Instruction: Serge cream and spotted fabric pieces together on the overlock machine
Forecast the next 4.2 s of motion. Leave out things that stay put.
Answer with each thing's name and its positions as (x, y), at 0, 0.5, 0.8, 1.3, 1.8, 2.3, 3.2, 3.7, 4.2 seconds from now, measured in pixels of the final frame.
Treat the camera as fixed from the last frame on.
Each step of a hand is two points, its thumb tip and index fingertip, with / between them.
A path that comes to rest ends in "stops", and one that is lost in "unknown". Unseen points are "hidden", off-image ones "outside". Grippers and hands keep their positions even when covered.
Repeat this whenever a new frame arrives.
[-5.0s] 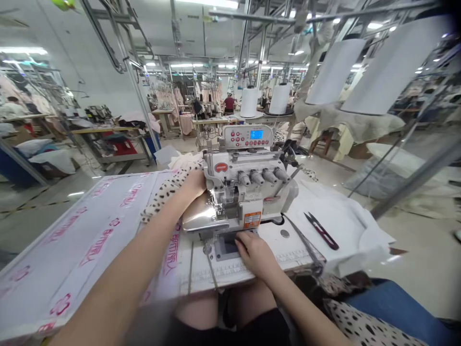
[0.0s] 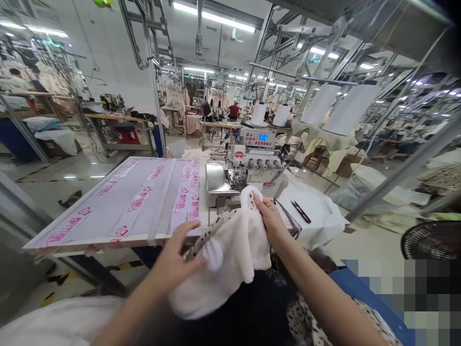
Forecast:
cream and spotted fabric garment: (223, 255) (221, 252) (211, 256) (224, 261) (236, 277) (279, 279) (271, 255) (258, 244) (196, 227)
left hand: (201, 258)/(198, 230) (191, 234)/(192, 231) (172, 223)/(175, 220) (220, 225)/(218, 220) (252, 283)/(253, 275) (275, 248)/(276, 230) (222, 239)/(218, 237) (190, 258)/(191, 255) (168, 130)/(162, 130)
right hand: (255, 197)/(251, 195) (258, 197)/(252, 199) (253, 202)/(248, 205) (238, 216)/(235, 224) (266, 230)/(255, 237) (287, 242)/(281, 237) unknown

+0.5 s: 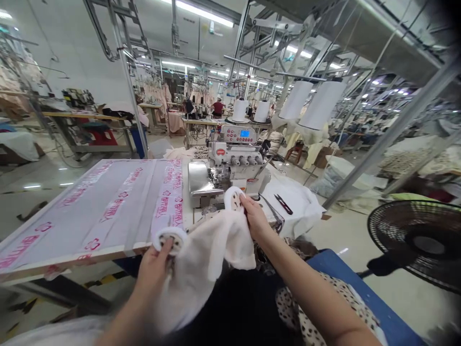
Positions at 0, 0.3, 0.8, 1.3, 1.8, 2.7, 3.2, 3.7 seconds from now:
cream and spotted fabric garment: (205, 255) (195, 261) (208, 265) (220, 281) (260, 278) (253, 254) (241, 243) (171, 235)
left hand: (173, 240)/(175, 236) (149, 232)/(154, 227) (202, 228)/(201, 222) (234, 286)/(235, 277) (255, 247)/(257, 228) (204, 243)/(200, 241) (172, 266)/(174, 263) (134, 128)/(128, 128)
right hand: (241, 195)/(235, 197) (235, 200)/(232, 204) (220, 217)/(218, 225) (249, 228)/(239, 236) (266, 241)/(262, 235) unknown

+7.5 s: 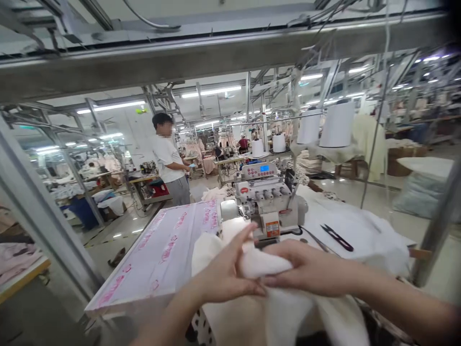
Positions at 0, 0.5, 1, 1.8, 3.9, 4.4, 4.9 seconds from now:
cream and spotted fabric garment: (259, 293) (238, 249) (240, 264) (230, 275) (249, 252) (239, 257) (243, 258)
right hand: (276, 280)/(273, 277) (296, 221)/(292, 214) (247, 238)/(259, 236) (256, 289)/(250, 274) unknown

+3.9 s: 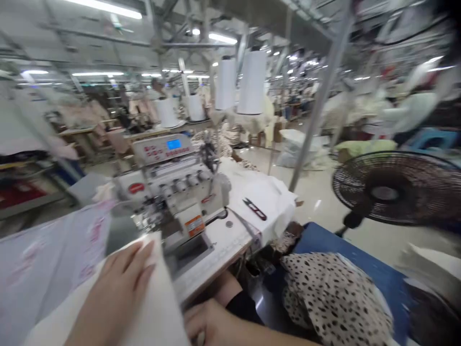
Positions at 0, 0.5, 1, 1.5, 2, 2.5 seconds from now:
cream and spotted fabric garment: (148, 303) outside (126, 339) (128, 341) stops
left hand: (147, 270)/(152, 248) (150, 262)/(153, 241) (142, 258)/(146, 244) (135, 254)/(136, 261) (135, 254)/(136, 249) (127, 254)/(126, 259)

